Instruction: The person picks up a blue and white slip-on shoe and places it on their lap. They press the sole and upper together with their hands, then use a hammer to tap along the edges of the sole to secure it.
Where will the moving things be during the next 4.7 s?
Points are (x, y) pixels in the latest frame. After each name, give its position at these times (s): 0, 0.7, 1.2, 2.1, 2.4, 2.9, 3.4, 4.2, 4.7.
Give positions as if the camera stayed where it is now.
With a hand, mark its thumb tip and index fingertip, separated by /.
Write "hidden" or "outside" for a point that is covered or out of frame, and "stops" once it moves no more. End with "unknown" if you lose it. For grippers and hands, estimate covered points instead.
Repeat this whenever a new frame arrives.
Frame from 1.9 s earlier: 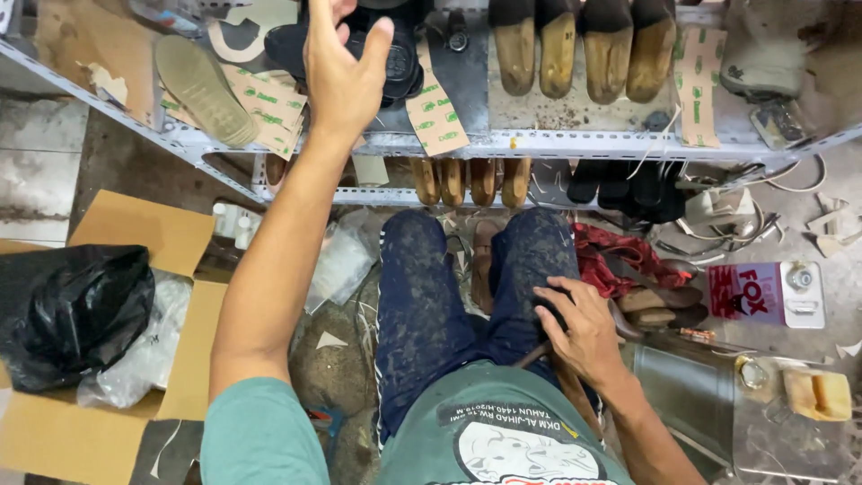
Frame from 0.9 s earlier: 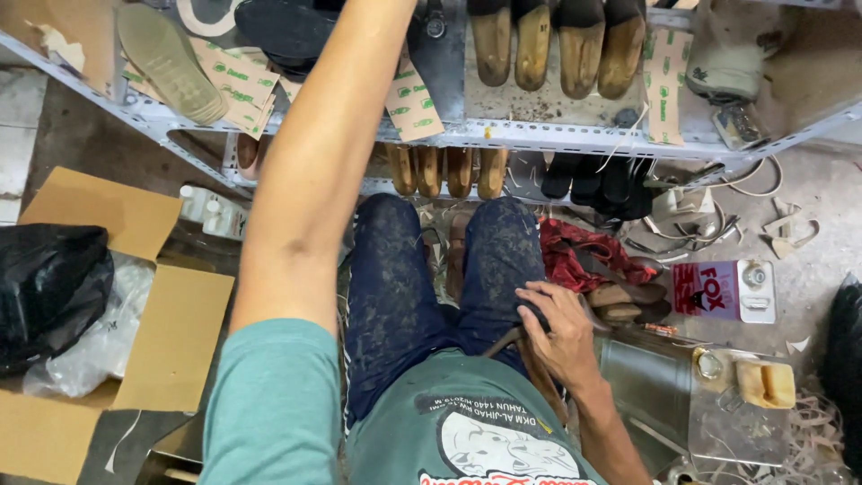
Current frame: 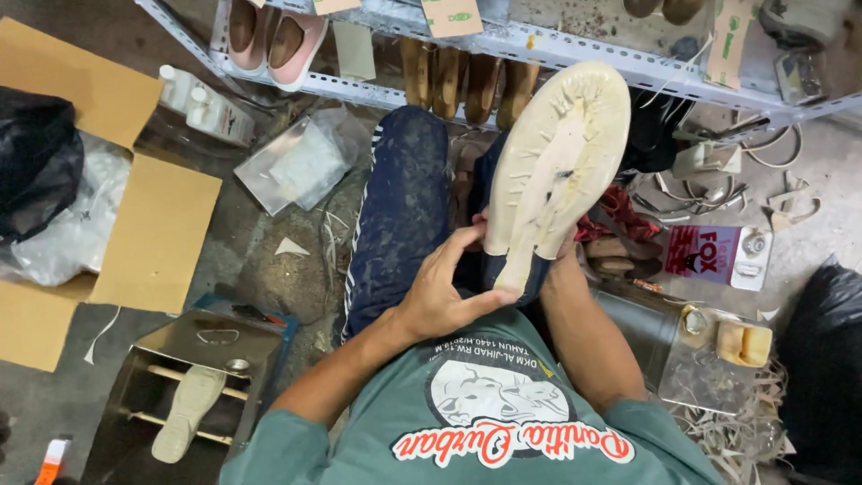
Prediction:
cream, pink and navy shoe on a last: (555, 175) (603, 218) (646, 264) (596, 168) (582, 175) (530, 150) (423, 156) (401, 159) (389, 159)
beige rubber outsole: (189, 411) (189, 411) (156, 408) (353, 239) (356, 155) (362, 148) (373, 151) (375, 147) (367, 142)
left hand: (508, 296)/(487, 226) (128, 411)/(118, 409) (208, 369)/(161, 348) (283, 213)/(348, 165) (280, 124)/(335, 96) (298, 104)/(350, 82) (401, 178)/(361, 85) (381, 163)/(359, 69) (362, 159)/(343, 68)
right hand: (618, 205)/(552, 163) (580, 187)/(563, 170) (632, 216)/(635, 211) (613, 235)/(552, 185) (599, 207)/(516, 196) (561, 168)/(495, 159) (445, 223)/(470, 169) (430, 227)/(455, 172) (422, 226)/(447, 169)

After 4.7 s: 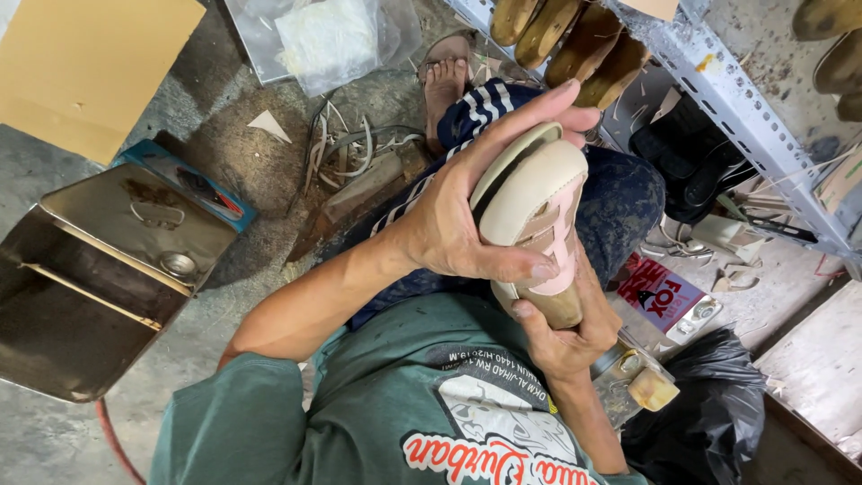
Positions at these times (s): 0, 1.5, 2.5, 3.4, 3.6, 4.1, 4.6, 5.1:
cream, pink and navy shoe on a last: (536, 226) (545, 220) (646, 305) (656, 302) (658, 309) (634, 326) (625, 323) (620, 321)
beige rubber outsole: (501, 162) (505, 177) (598, 326) (618, 333) (612, 340) (580, 364) (569, 349) (565, 348)
left hand: (541, 268)/(564, 93) (546, 245)/(566, 101) (627, 347)/(661, 309) (658, 358)/(684, 318) (655, 367)/(671, 321) (612, 386)/(625, 329) (599, 368)/(621, 328) (596, 389)/(619, 329)
right hand: (518, 298)/(577, 244) (521, 290)/(581, 246) (665, 373)/(739, 334) (628, 357)/(694, 372) (622, 360)/(685, 371) (586, 382)/(704, 340) (595, 379)/(634, 386) (585, 382)/(632, 373)

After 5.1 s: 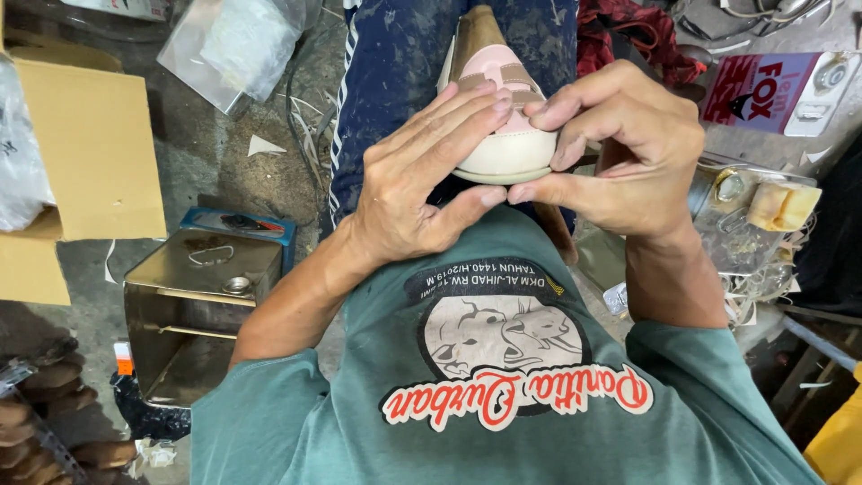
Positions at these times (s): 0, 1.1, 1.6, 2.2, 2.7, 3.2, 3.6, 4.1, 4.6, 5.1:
cream, pink and navy shoe on a last: (496, 101) (494, 110) (489, 118) (482, 145) (461, 87) (482, 83) (480, 75) (479, 55) (476, 44) (449, 10)
beige rubber outsole: (501, 176) (501, 186) (493, 203) (488, 239) (507, 89) (501, 173) (508, 113) (490, 83) (491, 88) (460, 69)
left hand: (499, 192)/(498, 111) (504, 189)/(506, 125) (511, 211)/(504, 143) (489, 235)/(498, 156) (466, 192)/(432, 129) (463, 180)/(431, 124) (471, 171)/(437, 113) (480, 174)/(441, 116) (457, 176)/(431, 140) (450, 77)/(439, 41)
right hand: (509, 195)/(557, 156) (519, 210)/(587, 130) (524, 226)/(573, 145) (525, 215)/(543, 144) (533, 78)/(562, 1) (532, 210)/(540, 169) (514, 125)/(533, 90) (478, 85)/(510, 0) (485, 110)/outside (471, 124)/outside

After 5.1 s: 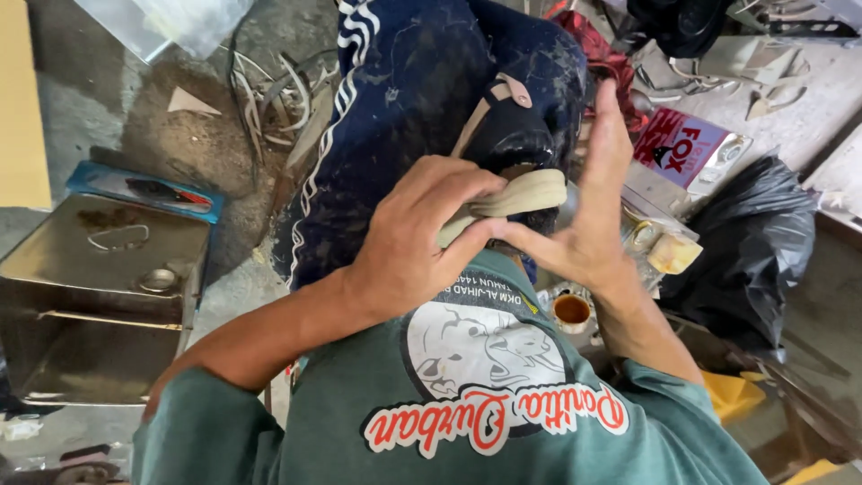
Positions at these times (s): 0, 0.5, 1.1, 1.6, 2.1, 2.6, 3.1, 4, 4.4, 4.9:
cream, pink and navy shoe on a last: (505, 141) (496, 114) (497, 86) (498, 67) (500, 57) (490, 227) (502, 347) (543, 305) (530, 302) (520, 313)
beige rubber outsole: (505, 202) (494, 176) (504, 144) (503, 118) (501, 96) (498, 273) (502, 382) (542, 341) (531, 335) (521, 347)
left hand: (498, 215)/(498, 186) (499, 186)/(485, 152) (500, 137)/(487, 116) (500, 103)/(489, 91) (500, 99)/(477, 53) (517, 295)/(500, 179) (525, 404)/(523, 327) (537, 339)/(586, 284) (533, 330)/(559, 285) (529, 374)/(544, 298)
right hand: (491, 229)/(607, 120) (513, 199)/(549, 147) (513, 173)/(558, 129) (510, 160)/(559, 109) (513, 134)/(553, 41) (509, 294)/(535, 204) (507, 368)/(567, 322) (549, 345)/(584, 343) (531, 351)/(583, 299) (515, 350)/(637, 236)

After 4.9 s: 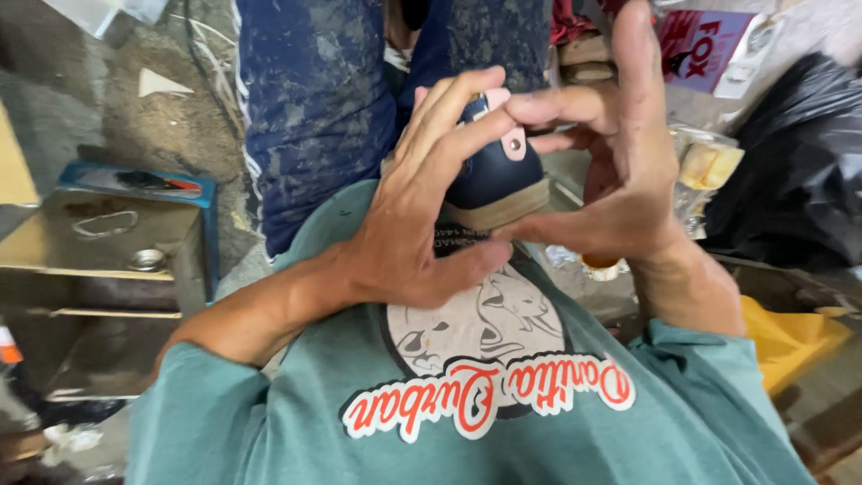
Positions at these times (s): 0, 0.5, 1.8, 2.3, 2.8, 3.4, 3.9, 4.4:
cream, pink and navy shoe on a last: (492, 162) (483, 162) (369, 49) (369, 49) (385, 55) (368, 71) (370, 58) (388, 30)
beige rubber outsole: (501, 209) (510, 202) (375, 99) (375, 93) (381, 104) (383, 106) (387, 93) (392, 59)
left hand: (508, 228)/(511, 113) (493, 196)/(489, 114) (330, 109)/(281, 35) (335, 108)/(277, 35) (341, 109)/(292, 48) (326, 136)/(292, 61) (355, 134)/(277, 37) (371, 89)/(329, 20)
right hand: (505, 233)/(639, 14) (463, 217)/(595, 58) (329, 125)/(372, 82) (315, 119)/(344, 77) (326, 112)/(357, 104) (325, 132)/(325, 52) (418, 92)/outside (439, 68)/(497, 12)

